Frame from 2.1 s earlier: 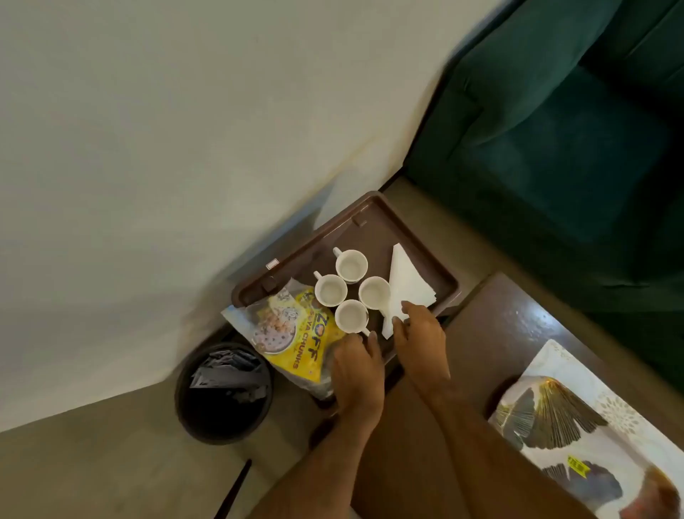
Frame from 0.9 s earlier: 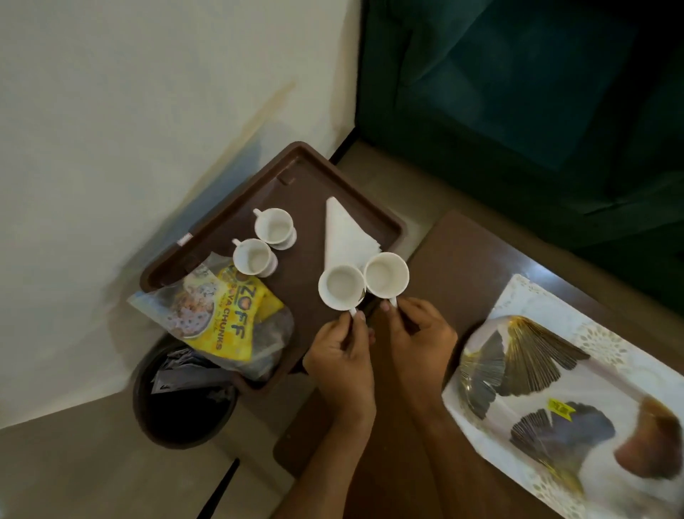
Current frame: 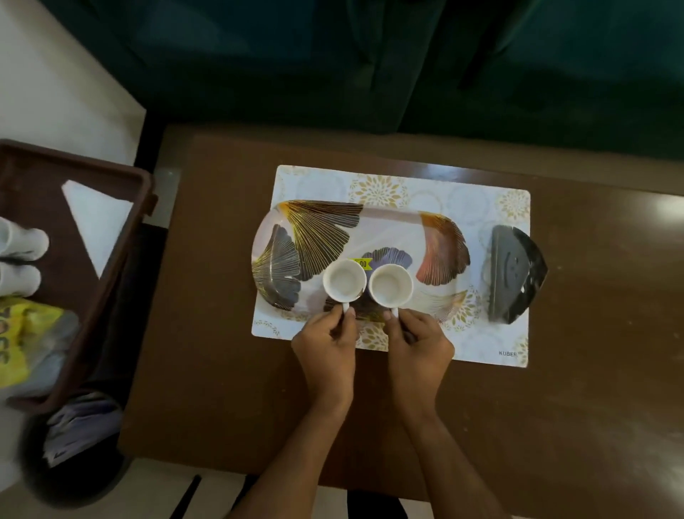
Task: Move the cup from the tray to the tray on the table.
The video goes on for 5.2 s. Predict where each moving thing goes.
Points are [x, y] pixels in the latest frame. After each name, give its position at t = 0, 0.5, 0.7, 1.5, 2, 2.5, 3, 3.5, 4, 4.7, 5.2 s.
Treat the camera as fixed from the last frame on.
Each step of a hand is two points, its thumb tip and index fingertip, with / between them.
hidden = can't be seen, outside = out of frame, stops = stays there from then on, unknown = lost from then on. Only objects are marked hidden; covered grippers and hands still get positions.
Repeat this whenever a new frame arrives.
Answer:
white cup: [15, 279] [15, 279] [15, 279] [15, 279] [15, 279] [14, 275] [8, 268] [10, 268] [3, 261] [55, 234] [257, 217]
white cup: [18, 240] [18, 240] [18, 240] [18, 240] [18, 240] [11, 238] [29, 229] [38, 230] [49, 229] [106, 212] [310, 209]
left hand: [347, 306]/[348, 304] [340, 306]/[339, 302] [341, 307]/[339, 302] [213, 283]/[201, 262] outside outside [22, 274]/outside [17, 282]/outside outside [53, 260]/[57, 271] [261, 247]/[255, 248]
right hand: [389, 313]/[390, 310] [378, 312]/[381, 310] [378, 312]/[381, 312] [262, 278]/[292, 255] [36, 257]/[66, 219] outside [35, 248]/[14, 199] [52, 225]/[40, 215] [49, 243]/[55, 244] [107, 237]/[110, 231] [313, 234]/[320, 228]

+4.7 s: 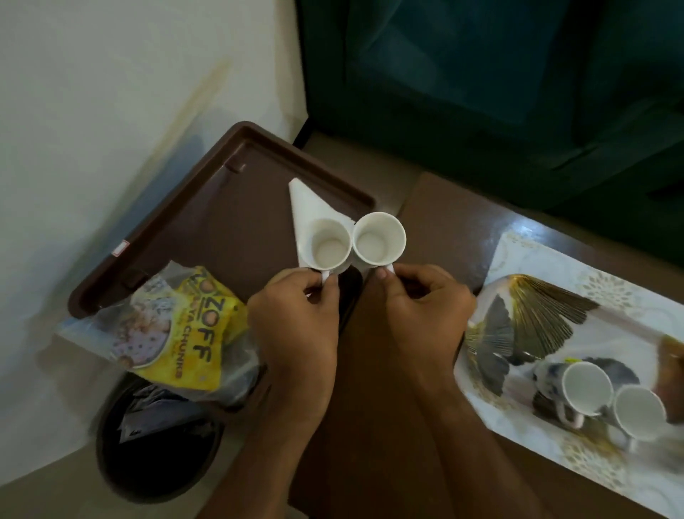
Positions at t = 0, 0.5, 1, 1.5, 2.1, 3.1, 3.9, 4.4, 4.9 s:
white cup: [326, 245] [544, 298] [598, 323] [578, 329] [598, 327] [596, 330] stops
white cup: [378, 239] [604, 309] [651, 342] [628, 346] [638, 345] [650, 351] [649, 353] stops
left hand: [328, 275]/[327, 287] [557, 338]/[551, 337] [589, 345]/[583, 342] [559, 324]/[569, 310] [626, 352]/[604, 301] [612, 358]/[605, 300] [615, 356]/[605, 302] [625, 378]/[602, 324] [604, 415]/[582, 362]
right hand: [384, 268]/[388, 262] [617, 343]/[626, 339] [675, 371]/[681, 369] [659, 374]/[663, 369] [637, 362]/[669, 332] [635, 372]/outside [632, 380]/outside [655, 392]/outside [619, 423]/[663, 396]

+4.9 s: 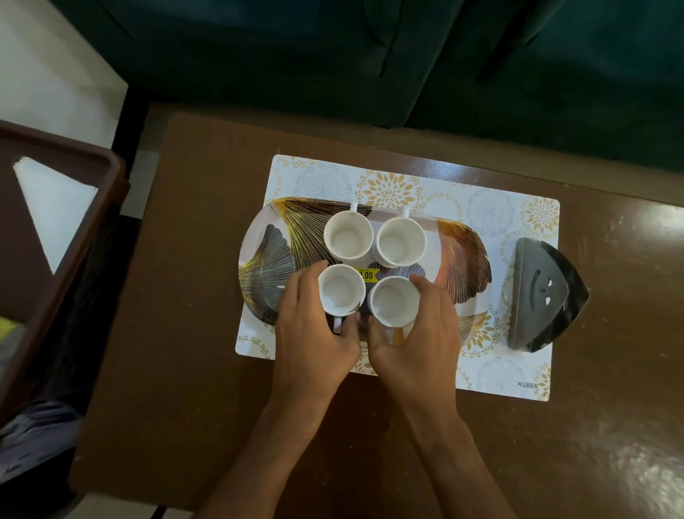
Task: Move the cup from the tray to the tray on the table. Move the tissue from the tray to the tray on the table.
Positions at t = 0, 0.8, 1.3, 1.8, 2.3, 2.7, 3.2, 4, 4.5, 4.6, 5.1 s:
white cup: [341, 291] [340, 290] [365, 295] stops
folded white tissues: [55, 205] [55, 205] [55, 205] [55, 205] [38, 200] [46, 200] outside [213, 259] [394, 283] [426, 285] [559, 276]
left hand: [358, 315]/[328, 270] [360, 315]/[326, 265] [268, 274]/[220, 227] [59, 238]/[1, 205] [18, 221]/outside [26, 205]/[43, 209] outside [178, 236]/[183, 226] [377, 260]/[382, 253] [411, 261]/[408, 251] [524, 292]/[512, 274]
right hand: [371, 318]/[408, 280] [367, 318]/[409, 275] [292, 281]/[343, 227] [61, 239]/[93, 178] [49, 216]/[56, 179] [52, 213]/[61, 180] [4, 196]/[19, 163] [237, 237]/[248, 206] [402, 271]/[438, 230] [436, 275]/[472, 234] [584, 279]/[623, 245]

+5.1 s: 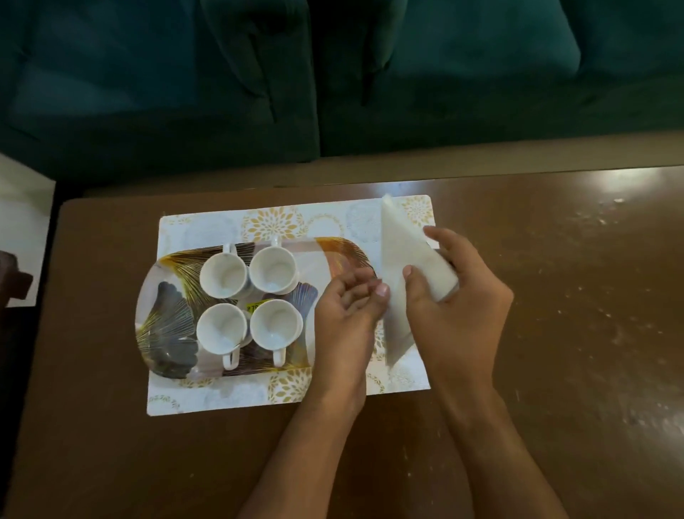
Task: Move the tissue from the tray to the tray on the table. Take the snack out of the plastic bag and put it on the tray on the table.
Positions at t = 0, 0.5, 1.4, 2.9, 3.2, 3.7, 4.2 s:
folded white tissues: [407, 268] [433, 260] [424, 257] hidden hidden hidden hidden
left hand: [384, 290]/[374, 275] [417, 282]/[409, 266] [413, 279]/[412, 267] outside outside outside outside
right hand: [413, 266]/[433, 228] [434, 265]/[460, 220] [431, 263]/[453, 231] outside outside outside outside

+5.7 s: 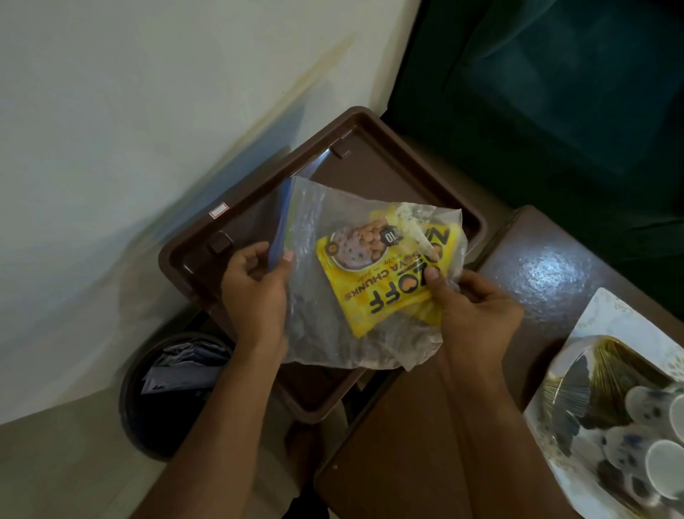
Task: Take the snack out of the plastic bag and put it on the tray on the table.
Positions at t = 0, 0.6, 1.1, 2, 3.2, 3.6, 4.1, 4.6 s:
clear plastic zip bag: [369, 274] [350, 265] [339, 277] [372, 310] [358, 292] [342, 319] [338, 331] [345, 305]
yellow Zoff soya chunks packet: [375, 273] [344, 252] [331, 251] [350, 266] [369, 196] stops
yellow Zoff soya chunks packet: [436, 242] [392, 279] [373, 277] [378, 278] [361, 234] [343, 254] [335, 239] [334, 249]
left hand: [290, 253]/[268, 243] [356, 290]/[351, 281] [340, 360]/[338, 294] [380, 322]/[370, 303] [361, 298]/[325, 257] [321, 295]/[299, 273] [249, 303]/[259, 283] [274, 315]/[260, 268]
right hand: [427, 271]/[436, 274] [383, 271]/[388, 292] [402, 286]/[407, 286] [409, 311]/[413, 300] [406, 270]/[422, 261] [385, 284]/[393, 284] [421, 277]/[421, 290] [410, 327]/[443, 240]

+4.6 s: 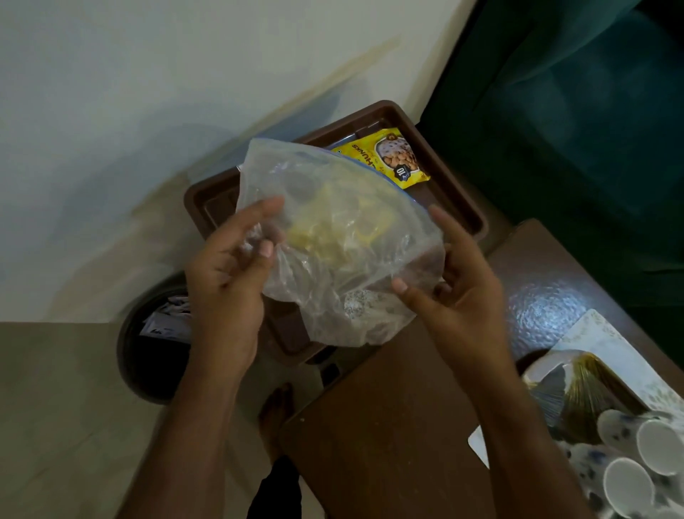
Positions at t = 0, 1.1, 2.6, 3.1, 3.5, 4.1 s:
clear plastic zip bag: [337, 241] [349, 286] [173, 338] [182, 340] [191, 340] hidden
left hand: [274, 248]/[271, 201] [331, 260]/[360, 271] [156, 336]/[147, 344] [180, 362]/[160, 362] [185, 359]/[175, 350] [151, 287]/[121, 259]
right hand: [393, 283]/[437, 210] [365, 292]/[363, 270] [171, 333]/[180, 326] [186, 360]/[177, 348] [198, 362]/[186, 364] [165, 317]/[170, 268]

